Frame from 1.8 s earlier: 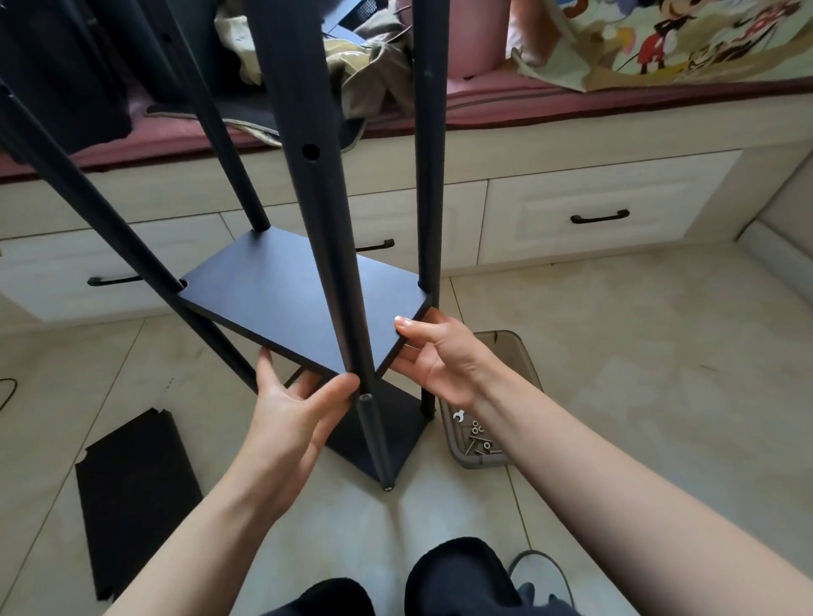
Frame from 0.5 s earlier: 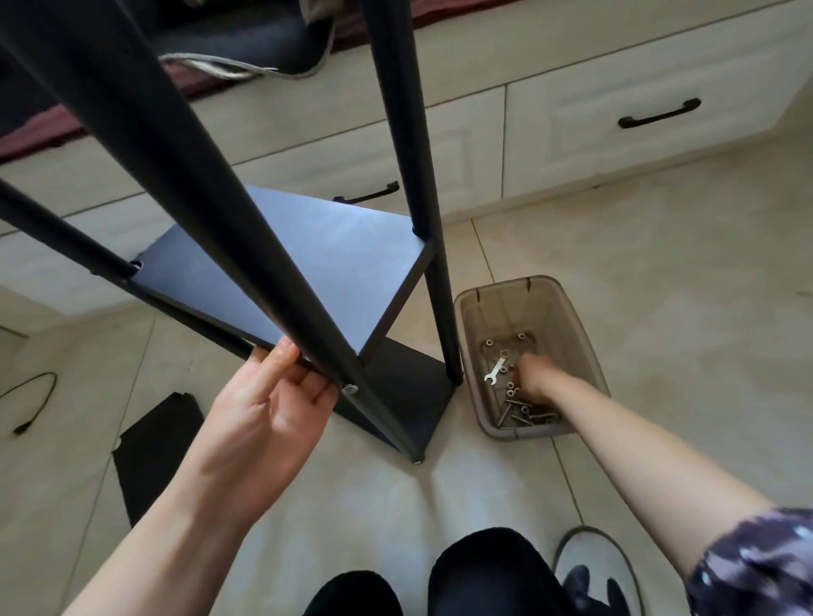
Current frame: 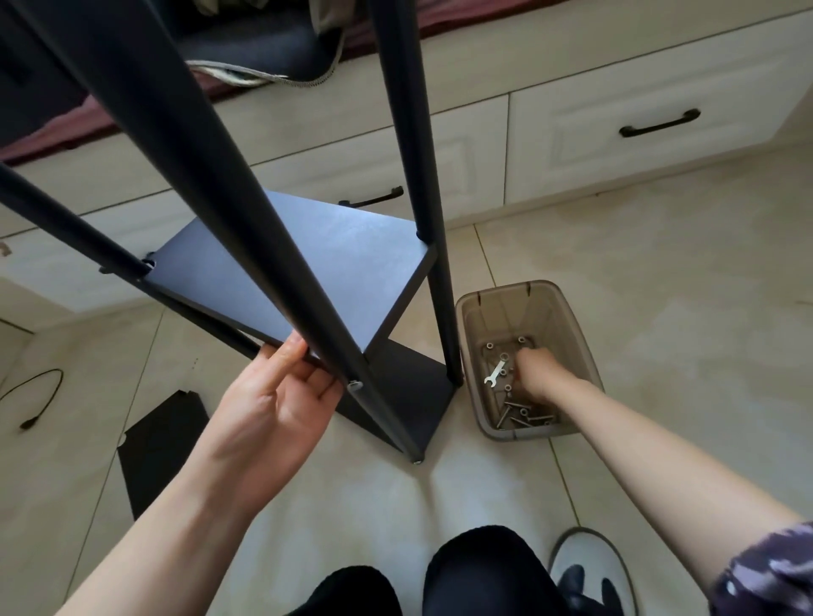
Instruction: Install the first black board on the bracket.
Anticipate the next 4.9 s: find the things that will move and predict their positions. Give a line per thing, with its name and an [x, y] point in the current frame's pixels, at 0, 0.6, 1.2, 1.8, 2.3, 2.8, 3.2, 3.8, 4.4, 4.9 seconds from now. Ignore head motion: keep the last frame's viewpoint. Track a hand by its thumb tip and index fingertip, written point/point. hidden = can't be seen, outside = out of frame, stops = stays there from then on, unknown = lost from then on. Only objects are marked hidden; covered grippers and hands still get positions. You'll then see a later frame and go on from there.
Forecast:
black four-pole rack frame: [328, 309] [294, 312] [211, 322] outside outside outside outside outside [34, 572] outside
black notched shelf board: [302, 269] [262, 277] [165, 303] outside outside outside outside outside [34, 555] [20, 562]
left hand: [307, 335]/[334, 321] [307, 333]/[335, 315] [198, 366]/[240, 342] outside outside outside outside outside/[27, 612] outside/[31, 589] unknown
right hand: [518, 378]/[521, 373] [399, 355]/[388, 383] [313, 368]/[296, 399] [35, 351]/[74, 387] outside outside outside/[9, 526] outside/[17, 559] outside outside/[8, 614]

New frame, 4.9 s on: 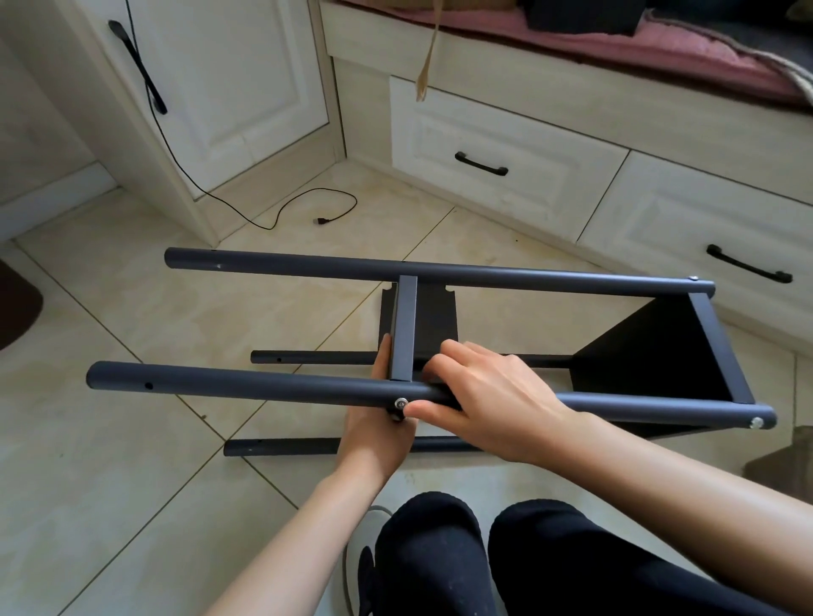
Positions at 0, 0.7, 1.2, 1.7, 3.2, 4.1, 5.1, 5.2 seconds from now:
black notched shelf board: [403, 342] [405, 343] [408, 341] [407, 335] [395, 339] [393, 358] stops
small silver nut: hidden hidden [445, 372] hidden hidden [408, 398] hidden hidden
right hand: [406, 405]/[435, 384] [398, 404]/[446, 399] [399, 408]/[428, 387] [485, 310]/[459, 331] [412, 279]/[413, 252] [399, 387]/[408, 400] [396, 412]/[399, 413] [397, 413]/[401, 412]

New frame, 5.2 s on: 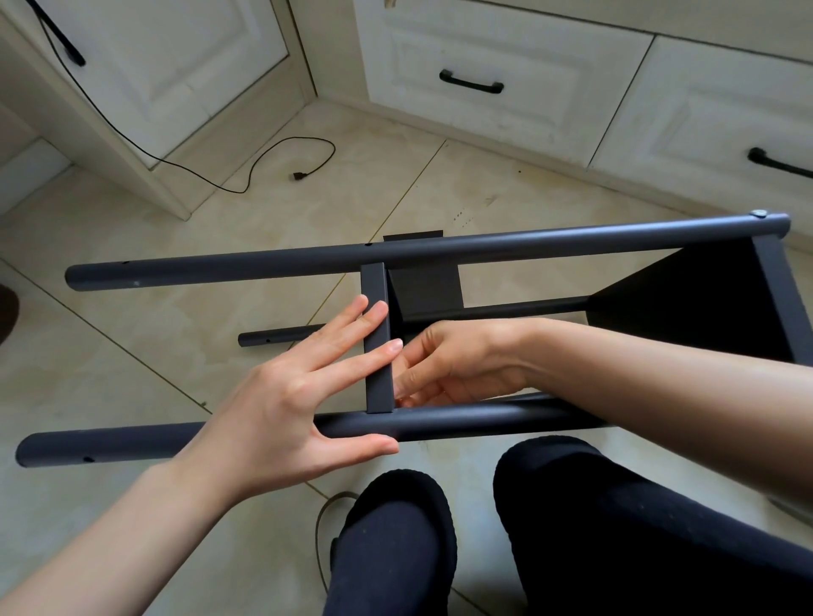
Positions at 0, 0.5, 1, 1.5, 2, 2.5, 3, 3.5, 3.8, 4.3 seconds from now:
right hand: [393, 396]/[395, 398] [386, 392]/[393, 401] [380, 394]/[379, 406] [385, 385]/[388, 393] [388, 385]/[394, 393] [380, 384]/[387, 392] [390, 385]/[389, 388] [387, 387]/[388, 391] [389, 381]/[387, 383] [385, 382]/[394, 390]

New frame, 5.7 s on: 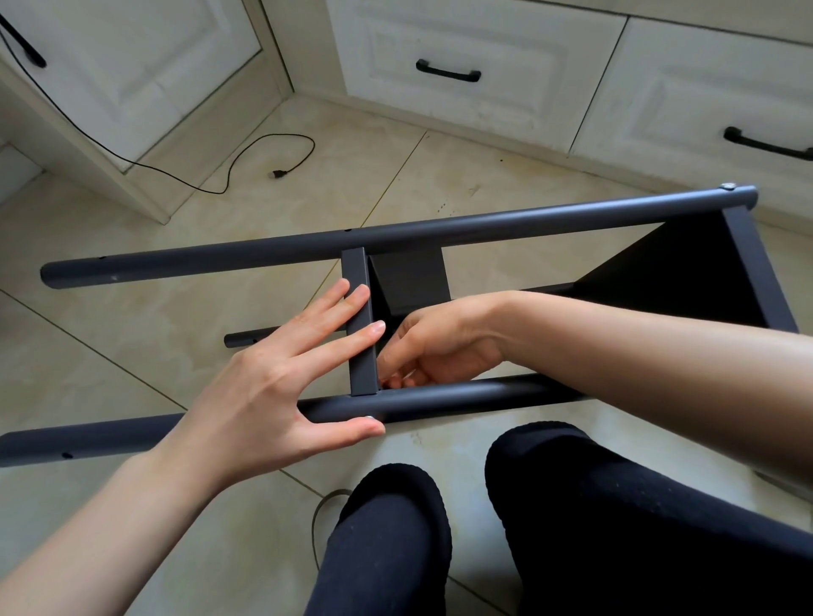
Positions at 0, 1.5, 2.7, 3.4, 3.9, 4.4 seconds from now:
black four-pole rack frame: [386, 320] [385, 323] [394, 345] [468, 269] [692, 149] outside
black notched shelf board: [363, 320] [362, 322] [358, 344] [437, 228] [710, 75] outside
left hand: [382, 421]/[379, 322] [381, 419]/[379, 320] [294, 417]/[318, 423] [355, 237]/[356, 228] outside outside
right hand: [372, 380]/[375, 384] [377, 380]/[376, 384] [414, 237]/[410, 230] [582, 122]/[555, 105] outside outside

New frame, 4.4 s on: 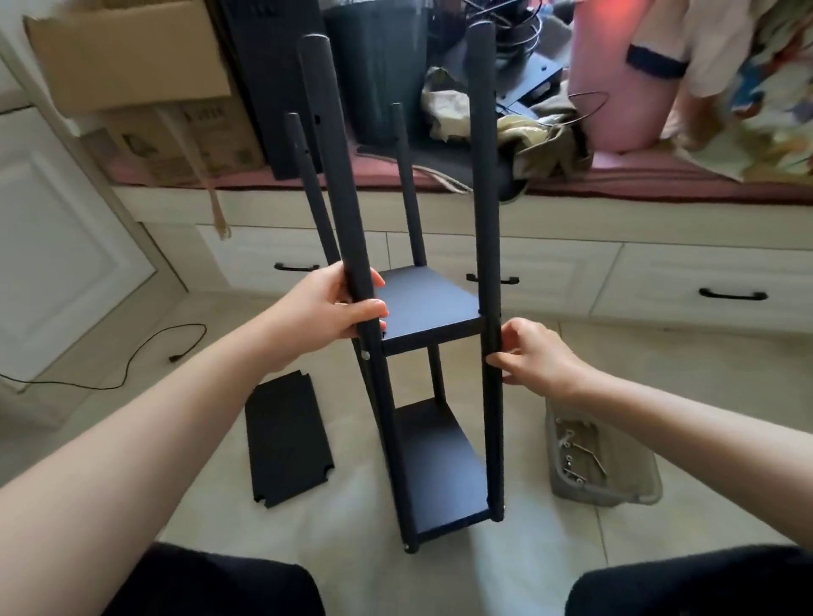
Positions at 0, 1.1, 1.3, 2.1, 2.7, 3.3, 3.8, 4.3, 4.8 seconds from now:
black four-pole rack frame: [419, 330] [417, 356] [419, 359] [452, 347] [462, 343] [456, 345] [465, 342] stops
black notched shelf board: [423, 306] [417, 341] [419, 340] [445, 327] [456, 325] [459, 326] [469, 329] stops
left hand: [382, 306]/[380, 289] [379, 401]/[362, 434] [434, 409]/[438, 413] [456, 395]/[477, 353] [520, 399]/[492, 352] [520, 389]/[488, 358] [513, 388]/[489, 362] stops
right hand: [489, 356]/[496, 348] [470, 362]/[478, 349] [472, 364]/[478, 355] [508, 356]/[516, 349] [516, 341]/[516, 336] [596, 407]/[590, 408] [588, 454]/[588, 456] [582, 455]/[565, 448] [580, 456]/[566, 452]

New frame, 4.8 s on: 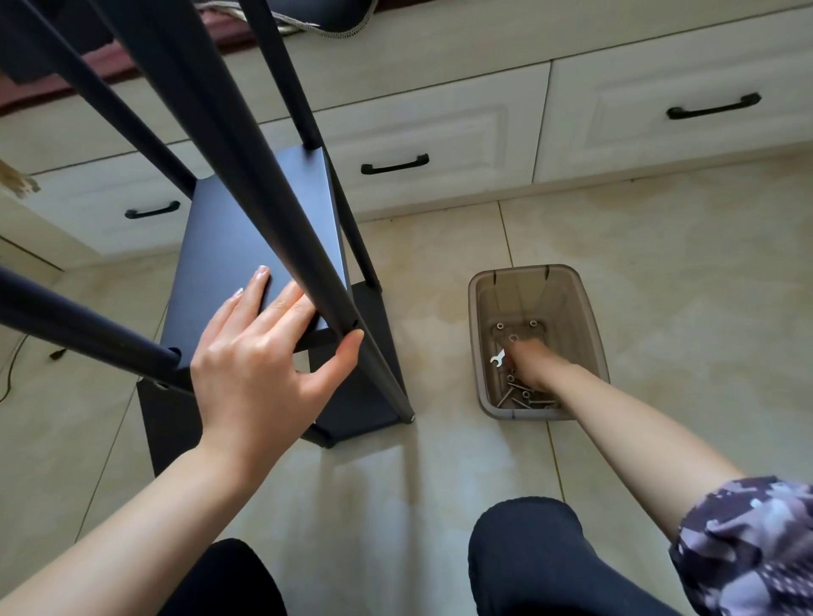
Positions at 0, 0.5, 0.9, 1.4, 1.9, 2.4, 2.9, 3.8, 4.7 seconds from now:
black four-pole rack frame: [267, 271] [267, 270] [262, 279] [239, 284] [229, 277] [249, 277] stops
black notched shelf board: [254, 251] [254, 251] [251, 256] [226, 253] [219, 256] [238, 255] stops
silver bolt: hidden hidden hidden [440, 343] [367, 345] [368, 334] stops
left hand: [346, 324]/[317, 292] [346, 323]/[317, 292] [347, 325]/[318, 292] [346, 337]/[322, 271] [317, 341]/[319, 368] [330, 338]/[342, 325] [329, 337]/[331, 333] [324, 334]/[336, 324] [316, 326]/[329, 321]
right hand: [524, 363]/[509, 360] [526, 379]/[508, 377] [527, 385]/[519, 376] [434, 348]/[439, 340] [375, 362]/[381, 374] [384, 362]/[383, 357] [388, 353]/[381, 354] [362, 339]/[369, 318] [369, 333]/[376, 326]

